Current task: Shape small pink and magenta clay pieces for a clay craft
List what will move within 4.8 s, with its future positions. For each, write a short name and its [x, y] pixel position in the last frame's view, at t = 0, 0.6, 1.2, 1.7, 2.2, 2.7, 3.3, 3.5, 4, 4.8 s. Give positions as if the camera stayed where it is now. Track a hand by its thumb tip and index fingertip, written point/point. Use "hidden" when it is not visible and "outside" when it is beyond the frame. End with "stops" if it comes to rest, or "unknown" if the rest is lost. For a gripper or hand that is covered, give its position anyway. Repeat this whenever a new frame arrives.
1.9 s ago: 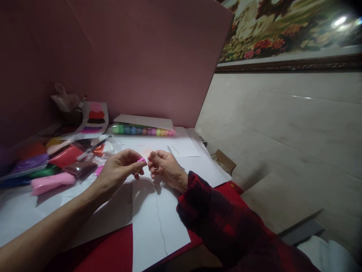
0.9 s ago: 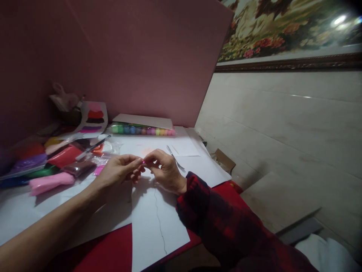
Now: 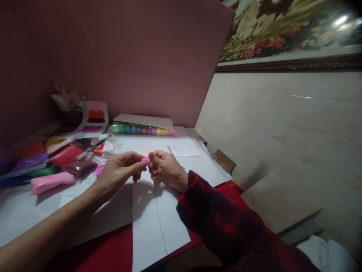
left hand: [150, 163]/[148, 164] [148, 160]/[144, 166] [149, 163]/[147, 161] [148, 161]/[144, 164] [148, 161]/[145, 161] [147, 159]/[146, 166] [150, 166]/[151, 160] [150, 164]/[148, 164] [151, 163]/[146, 162] [151, 167]/[150, 156]
right hand: [150, 153]/[149, 160] [146, 164]/[145, 166] [147, 159]/[148, 162] [150, 152]/[149, 158] [145, 160]/[146, 162] [147, 163]/[146, 165] [148, 159]/[149, 162] [147, 156]/[149, 160] [143, 163]/[145, 162] [147, 157]/[149, 162]

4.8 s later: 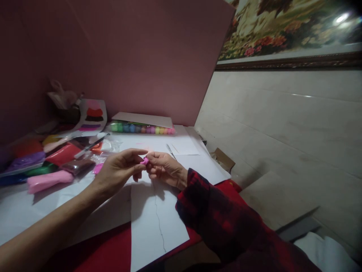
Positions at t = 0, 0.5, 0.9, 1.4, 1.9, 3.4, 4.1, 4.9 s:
left hand: [150, 165]/[149, 155] [148, 162]/[145, 166] [146, 158]/[145, 162] [147, 162]/[143, 164] [149, 165]/[150, 159] [147, 160]/[142, 167] [146, 158]/[143, 166] [148, 162]/[145, 165]

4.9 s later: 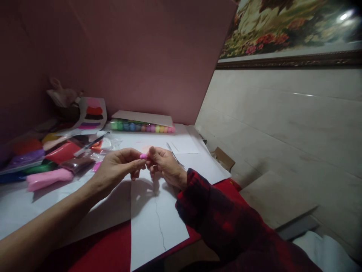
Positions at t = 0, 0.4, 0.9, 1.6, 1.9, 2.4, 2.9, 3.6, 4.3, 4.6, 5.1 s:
left hand: [148, 160]/[145, 163] [148, 162]/[144, 161] [147, 157]/[142, 167] [146, 158]/[143, 165] [148, 163]/[144, 167] [146, 160]/[146, 161] [145, 157]/[143, 168] [145, 153]/[145, 168] [147, 158]/[143, 167] [145, 161]/[144, 162] [147, 164]/[147, 158]
right hand: [149, 148]/[147, 158] [144, 156]/[144, 156] [145, 158]/[144, 158] [143, 156]/[145, 158] [147, 150]/[146, 162] [148, 148]/[147, 160] [142, 158]/[142, 156] [143, 159]/[143, 160] [145, 158]/[144, 159] [147, 151]/[147, 159] [148, 158]/[147, 164]

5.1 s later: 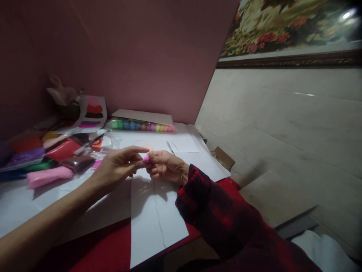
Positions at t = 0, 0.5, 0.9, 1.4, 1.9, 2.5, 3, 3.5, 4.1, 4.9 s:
left hand: [147, 163]/[147, 156] [148, 159]/[143, 165] [148, 161]/[144, 162] [145, 156]/[142, 165] [143, 152]/[143, 166] [145, 158]/[143, 161] [143, 160]/[146, 153] [147, 157]/[143, 169] [145, 153]/[144, 170] [145, 154]/[141, 164]
right hand: [148, 156]/[147, 162] [144, 154]/[143, 151] [143, 153]/[145, 155] [141, 157]/[143, 154] [140, 160]/[143, 156] [146, 152]/[148, 153] [147, 153]/[148, 159] [147, 155]/[140, 148] [140, 160]/[145, 157] [141, 157]/[144, 154]

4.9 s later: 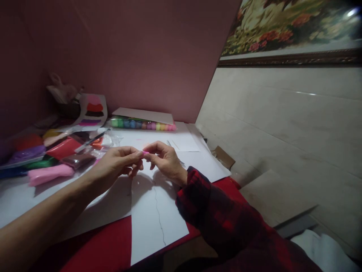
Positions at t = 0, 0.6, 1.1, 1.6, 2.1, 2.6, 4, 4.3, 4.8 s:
left hand: [146, 152]/[141, 162] [147, 154]/[142, 161] [148, 157]/[149, 154] [147, 153]/[143, 161] [144, 149]/[143, 163] [147, 156]/[143, 156] [146, 153]/[142, 164] [145, 152]/[146, 165] [146, 155]/[140, 162]
right hand: [141, 155]/[145, 152] [142, 155]/[146, 153] [146, 149]/[147, 154] [143, 153]/[143, 149] [142, 156]/[144, 155] [143, 152]/[146, 154] [140, 158]/[139, 154] [141, 156]/[143, 155] [143, 154]/[141, 151]

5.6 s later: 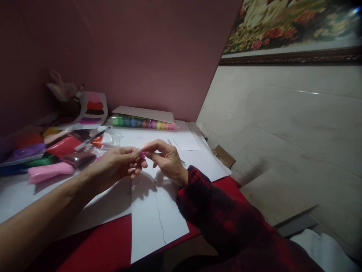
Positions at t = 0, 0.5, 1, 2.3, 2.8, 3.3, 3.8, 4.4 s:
right hand: [143, 153]/[143, 152] [144, 153]/[143, 153] [147, 148]/[151, 149] [143, 154]/[143, 153] [147, 147]/[150, 148] [147, 149]/[146, 154] [144, 149]/[144, 147] [146, 153]/[145, 154]

